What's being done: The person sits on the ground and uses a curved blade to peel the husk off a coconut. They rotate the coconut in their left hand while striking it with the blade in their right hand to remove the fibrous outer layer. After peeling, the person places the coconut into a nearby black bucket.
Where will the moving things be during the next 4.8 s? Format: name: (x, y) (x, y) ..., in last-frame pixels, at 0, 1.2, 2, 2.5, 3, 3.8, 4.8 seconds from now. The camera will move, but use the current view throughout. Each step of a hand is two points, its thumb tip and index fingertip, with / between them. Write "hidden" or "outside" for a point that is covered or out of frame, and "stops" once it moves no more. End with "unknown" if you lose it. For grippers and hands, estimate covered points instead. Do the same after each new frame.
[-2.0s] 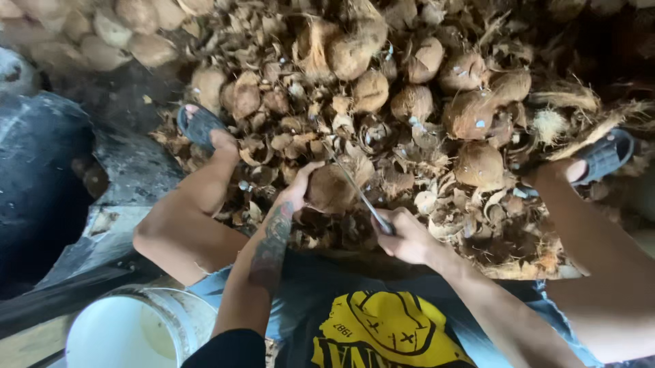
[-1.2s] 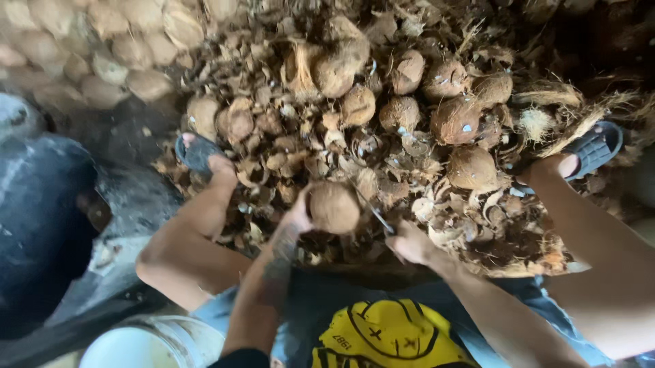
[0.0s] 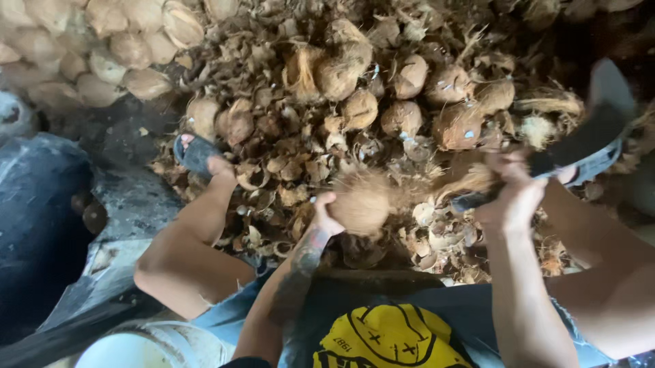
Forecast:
brown coconut: (360, 204) (330, 193) (328, 198) (333, 198) (336, 199) (329, 195) (326, 194)
curved blade with dark handle: (578, 143) (428, 186) (369, 226) (367, 233) (373, 230) (362, 224) (361, 238)
left hand: (334, 191)/(366, 183) (300, 176)/(330, 173) (312, 186)/(326, 185) (316, 186)/(330, 186) (324, 189)/(328, 174) (316, 186)/(325, 183) (308, 178)/(320, 180)
right hand: (489, 162)/(517, 162) (406, 242)/(415, 243) (385, 275)/(386, 272) (390, 285)/(391, 284) (386, 280)/(386, 277) (374, 272)/(374, 266) (372, 274)/(371, 266)

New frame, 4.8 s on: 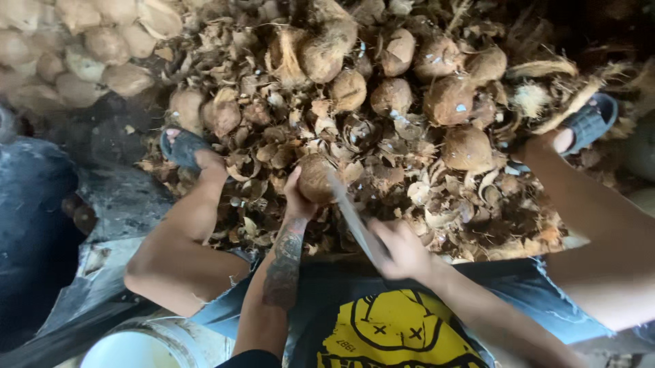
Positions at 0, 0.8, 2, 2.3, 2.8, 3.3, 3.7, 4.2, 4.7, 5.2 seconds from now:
curved blade with dark handle: (354, 220) (357, 207) (343, 211) (357, 224) (353, 202) (354, 200) (351, 198) (354, 215) (472, 282) (447, 281)
left hand: (298, 163)/(311, 165) (303, 170)/(318, 170) (304, 161)/(325, 162) (280, 162)/(318, 156) (288, 165)/(304, 162) (290, 159)/(287, 171) (293, 169)/(312, 165) stops
right hand: (367, 255)/(366, 247) (366, 251)/(369, 242) (362, 263)/(365, 247) (373, 293)/(378, 301) (380, 257)/(379, 250) (374, 250)/(373, 240) (373, 251)/(375, 246) (361, 268)/(366, 274) (439, 311)/(429, 308) (385, 263)/(387, 241)

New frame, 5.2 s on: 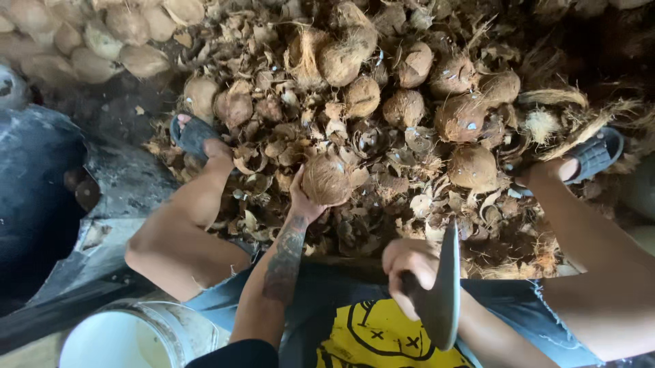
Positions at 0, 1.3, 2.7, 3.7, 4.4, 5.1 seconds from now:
curved blade with dark handle: (443, 296) (399, 250) (489, 301) (359, 217) (461, 312) (377, 222)
left hand: (303, 168)/(324, 165) (313, 170)/(326, 174) (302, 171)/(317, 177) (285, 175)/(311, 169) (312, 169)/(324, 173) (311, 168)/(325, 170)
right hand: (383, 273)/(388, 250) (378, 260)/(379, 254) (378, 256)/(377, 255) (364, 261)/(368, 258) (379, 279)/(376, 261) (378, 262)/(384, 259)

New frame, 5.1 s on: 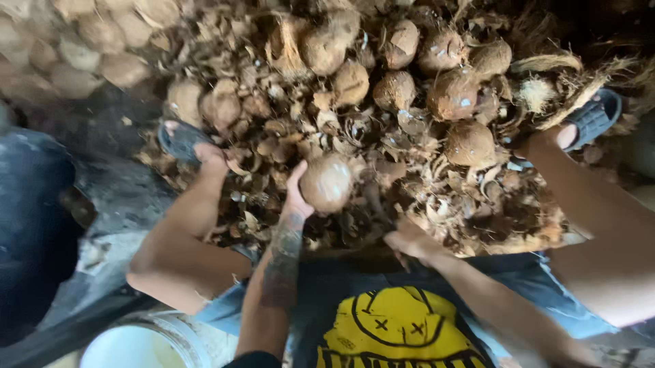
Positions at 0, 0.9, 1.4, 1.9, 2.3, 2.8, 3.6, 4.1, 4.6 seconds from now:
brown coconut: (326, 183) (324, 184) (316, 173) (321, 173) (321, 177) (324, 182) (322, 177) (322, 168) (316, 169)
curved blade with dark handle: (377, 208) (408, 193) (393, 210) (361, 203) (507, 240) (431, 195) (387, 210) (379, 194) (380, 181)
left hand: (305, 160)/(319, 161) (302, 164)/(320, 167) (285, 162)/(308, 157) (305, 164)/(307, 150) (297, 166)/(313, 160) (302, 167)/(317, 169) (321, 168)/(315, 157) (302, 164)/(314, 159) (292, 157)/(311, 155)
right hand: (382, 247)/(388, 244) (386, 268)/(397, 276) (385, 249)/(390, 258) (363, 251)/(371, 263) (383, 252)/(390, 258) (386, 254)/(391, 263) (378, 285)/(392, 280) (380, 248)/(394, 255) (381, 241)/(391, 254)

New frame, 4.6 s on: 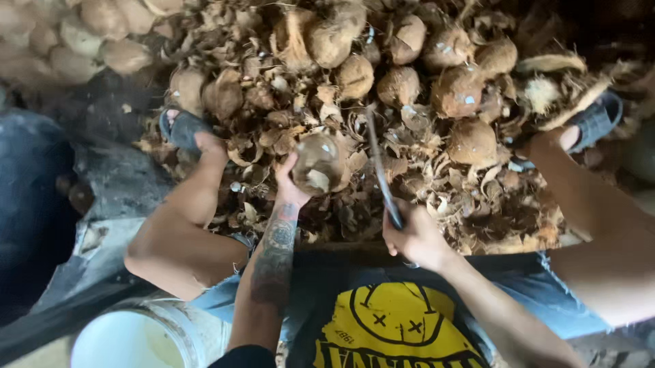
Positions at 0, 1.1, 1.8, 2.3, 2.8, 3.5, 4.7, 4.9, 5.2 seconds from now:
curved blade with dark handle: (381, 176) (378, 200) (390, 212) (364, 184) (351, 194) (359, 191) (473, 265) (363, 196) (425, 197)
left hand: (293, 151)/(312, 150) (311, 162)/(326, 157) (308, 158)/(318, 156) (293, 156)/(313, 148) (300, 163)/(304, 157) (295, 159)/(311, 154) (305, 165)/(311, 149) (297, 161)/(302, 147) (293, 160)/(297, 155)
right hand: (381, 236)/(390, 249) (377, 272)/(388, 261) (388, 290)/(384, 287) (379, 253)/(381, 252) (371, 240)/(365, 230) (373, 244)/(382, 253) (391, 285)/(394, 264) (363, 246)/(375, 258) (371, 244)/(379, 198)

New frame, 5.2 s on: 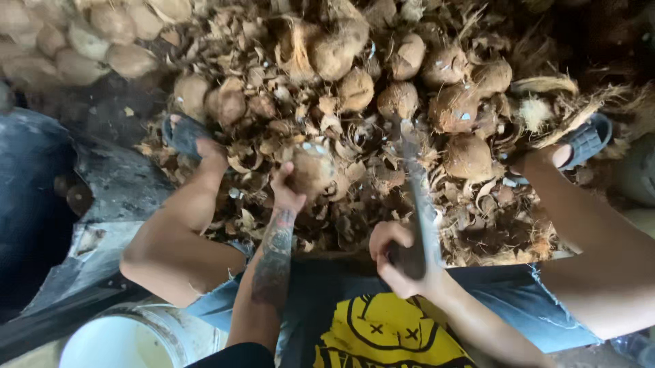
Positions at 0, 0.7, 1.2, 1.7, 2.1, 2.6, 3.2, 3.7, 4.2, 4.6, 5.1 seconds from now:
brown coconut: (309, 170) (313, 172) (310, 167) (330, 173) (319, 170) (319, 175) (315, 171) (318, 179) stops
curved blade with dark handle: (422, 204) (359, 219) (344, 195) (325, 206) (361, 202) (386, 230) (352, 205) (353, 204) (495, 250) (353, 203) (452, 326)
left hand: (291, 164)/(295, 159) (295, 160)/(296, 162) (303, 162)/(292, 151) (284, 151)/(305, 149) (290, 163)/(316, 160) (292, 165)/(315, 162) (288, 163)/(308, 160) (289, 164)/(309, 162) (295, 170)/(313, 159) (306, 172)/(316, 169) (298, 166)/(317, 171)
right hand: (367, 249)/(376, 204) (360, 247)/(375, 263) (359, 249)/(369, 259) (355, 251)/(363, 250) (370, 258)/(373, 258) (364, 250)/(366, 243) (373, 256)/(375, 246) (368, 255)/(372, 253) (406, 274)/(407, 281) (373, 255)/(369, 250) (390, 275)/(392, 275)

